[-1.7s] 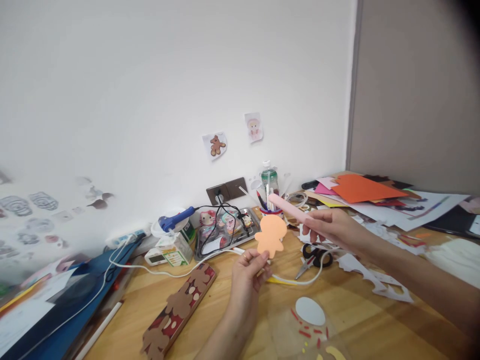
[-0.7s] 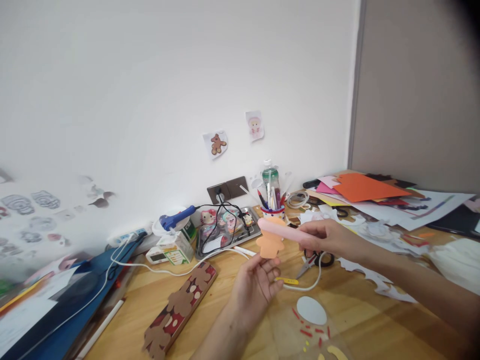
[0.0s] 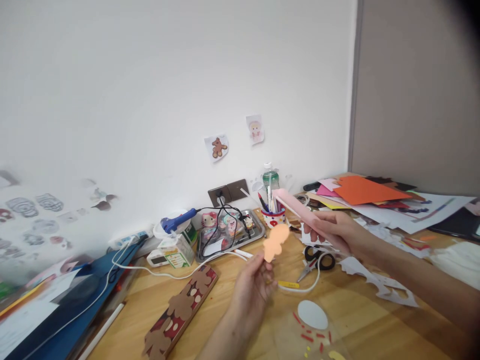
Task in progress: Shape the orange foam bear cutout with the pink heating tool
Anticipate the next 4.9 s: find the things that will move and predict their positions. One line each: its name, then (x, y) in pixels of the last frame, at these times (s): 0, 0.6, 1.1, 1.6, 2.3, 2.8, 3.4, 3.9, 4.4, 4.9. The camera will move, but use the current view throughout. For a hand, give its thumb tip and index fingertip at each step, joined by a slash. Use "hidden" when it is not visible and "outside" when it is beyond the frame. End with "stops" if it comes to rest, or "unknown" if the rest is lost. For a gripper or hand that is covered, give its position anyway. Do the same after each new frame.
orange foam bear cutout: (275, 242) (261, 231) (267, 235) (271, 236) (278, 243) (278, 241) (273, 238) stops
pink heating tool (mini flat iron): (304, 214) (293, 223) (285, 245) (294, 223) (285, 243) (304, 207) (291, 232) (288, 235) (287, 233) (291, 227)
left hand: (266, 255)/(269, 259) (260, 248)/(266, 254) (272, 254)/(272, 261) (269, 254)/(271, 260) (277, 259)/(277, 267) (276, 259)/(274, 266) (273, 257)/(271, 262) stops
right hand: (309, 222)/(306, 233) (301, 234)/(297, 240) (296, 254)/(292, 257) (303, 228)/(304, 241) (297, 251)/(296, 257) (311, 217)/(308, 228) (303, 239)/(299, 244) (303, 243)/(298, 247) (300, 243)/(295, 244) (303, 236)/(299, 243)

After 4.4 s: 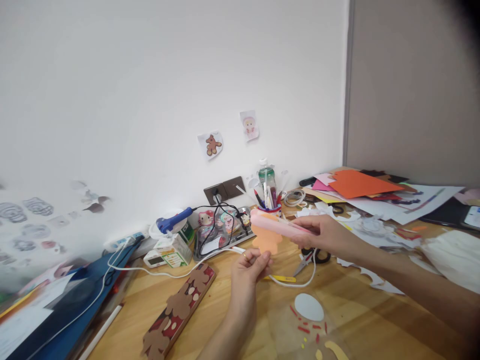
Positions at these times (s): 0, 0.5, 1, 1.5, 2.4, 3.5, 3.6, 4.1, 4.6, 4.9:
orange foam bear cutout: (266, 233) (266, 235) (266, 235) (266, 237) (256, 230) (264, 234) (265, 234) (262, 233) (267, 236) (267, 235)
pink heating tool (mini flat iron): (282, 228) (286, 223) (286, 223) (286, 225) (284, 232) (282, 239) (282, 238) (299, 212) (283, 239) (285, 230)
left hand: (268, 253)/(267, 259) (268, 253)/(267, 259) (268, 252)/(267, 254) (260, 250)/(266, 253) (254, 245)/(251, 243) (260, 249)/(257, 249) (262, 249)/(259, 249) (259, 249)/(255, 247) (264, 251)/(260, 250) (263, 250)/(260, 249)
right hand: (294, 238)/(291, 239) (297, 231)/(295, 238) (297, 232)/(299, 242) (296, 231)/(299, 243) (293, 240)/(286, 239) (292, 243)/(289, 246) (291, 246)/(289, 249) (301, 218)/(299, 230) (290, 245)/(288, 248) (294, 235)/(294, 243)

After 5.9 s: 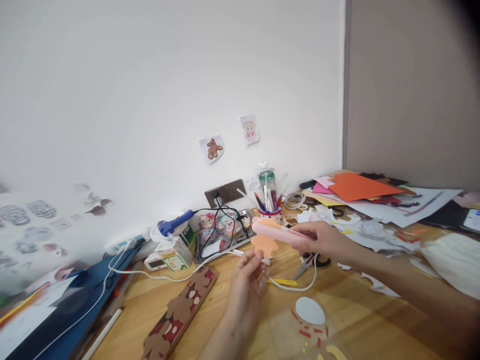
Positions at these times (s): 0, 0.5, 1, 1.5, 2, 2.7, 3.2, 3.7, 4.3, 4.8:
orange foam bear cutout: (265, 238) (264, 236) (263, 237) (265, 239) (265, 239) (255, 230) (251, 219) (251, 219) (247, 223) (260, 256)
pink heating tool (mini flat iron): (284, 236) (286, 229) (290, 225) (285, 235) (283, 233) (271, 225) (269, 209) (272, 207) (275, 211) (288, 238)
left hand: (262, 254)/(258, 252) (261, 254)/(257, 251) (260, 253)/(255, 251) (261, 252)/(258, 251) (260, 251)/(257, 251) (250, 241)/(249, 243) (245, 226)/(244, 229) (244, 227)/(243, 230) (245, 233)/(243, 236) (270, 265)/(266, 261)
right hand: (294, 244)/(289, 244) (296, 238)/(292, 240) (298, 235)/(294, 240) (292, 239)/(290, 244) (289, 236)/(291, 245) (275, 227)/(275, 234) (273, 211)/(274, 221) (277, 210)/(277, 220) (279, 215)/(278, 223) (294, 242)/(287, 234)

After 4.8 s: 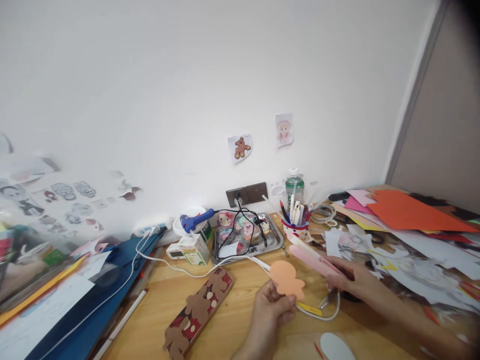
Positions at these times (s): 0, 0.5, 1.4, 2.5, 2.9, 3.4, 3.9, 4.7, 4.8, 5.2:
orange foam bear cutout: (287, 280) (281, 280) (290, 285) (306, 287) (290, 270) (281, 267) (287, 265) (288, 263) (288, 263) (300, 238)
pink heating tool (mini flat iron): (319, 264) (331, 256) (314, 264) (323, 254) (322, 249) (303, 276) (305, 273) (306, 271) (306, 270) (319, 248)
left hand: (299, 295)/(292, 287) (293, 291)/(293, 291) (304, 299)/(304, 306) (304, 306)/(289, 268) (291, 288)/(275, 261) (284, 284)/(265, 260) (280, 281)/(277, 280) (280, 283)/(281, 289) (280, 283)/(281, 289) (282, 279)/(284, 281)
right hand: (328, 273)/(316, 258) (335, 262)/(330, 274) (314, 289)/(306, 275) (323, 279)/(311, 261) (321, 265)/(316, 267) (314, 287)/(311, 291) (316, 283)/(320, 295) (317, 280)/(322, 292) (316, 279)/(322, 292) (330, 258)/(335, 273)

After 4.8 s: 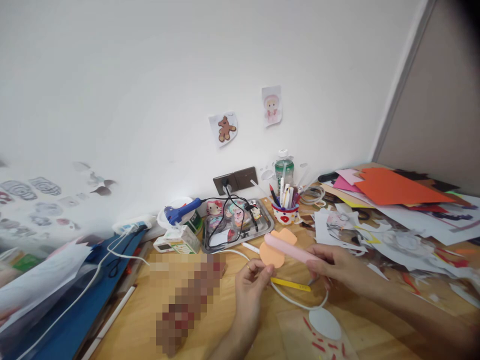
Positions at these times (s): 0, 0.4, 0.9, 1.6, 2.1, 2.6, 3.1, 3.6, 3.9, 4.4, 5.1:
orange foam bear cutout: (277, 248) (290, 222) (302, 211) (306, 208) (300, 216) (306, 221) (304, 208) (280, 252) (287, 248) (276, 232) (261, 209)
pink heating tool (mini flat iron): (295, 253) (308, 231) (321, 222) (324, 219) (318, 225) (327, 230) (324, 217) (310, 213) (309, 216) (311, 220) (296, 209)
left hand: (270, 268)/(271, 273) (271, 264)/(274, 265) outside/(295, 318) outside/(284, 301) unknown
right hand: (306, 262)/(311, 273) (319, 240)/(325, 254) (326, 228)/(329, 241) (331, 227)/(328, 237) (325, 234)/(324, 245) (334, 238)/(329, 246) (334, 228)/(329, 230) (319, 221)/(319, 228) (317, 226)/(314, 227) (317, 228)/(312, 224) (304, 213)/(302, 227)

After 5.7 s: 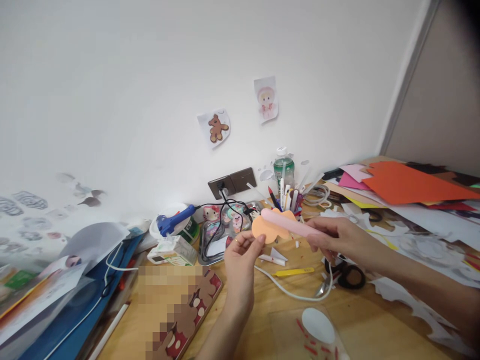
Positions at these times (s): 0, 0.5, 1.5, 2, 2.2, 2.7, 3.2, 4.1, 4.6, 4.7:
pink heating tool (mini flat iron): (295, 228) (299, 223) (299, 224) (297, 228) (298, 230) (296, 235) (295, 238) (299, 224) stops
left hand: (263, 236)/(261, 236) (263, 237)/(260, 236) (259, 235)/(257, 236) (260, 237)/(258, 237) (260, 236)/(258, 238) (259, 237)/(257, 241) (260, 237)/(259, 244) (266, 239)/(260, 244) stops
right hand: (308, 235)/(313, 247) (312, 230)/(313, 245) (311, 234)/(315, 247) (310, 238)/(314, 249) (308, 237)/(315, 250) (306, 243)/(305, 250) (307, 246)/(304, 252) (310, 234)/(314, 245) stops

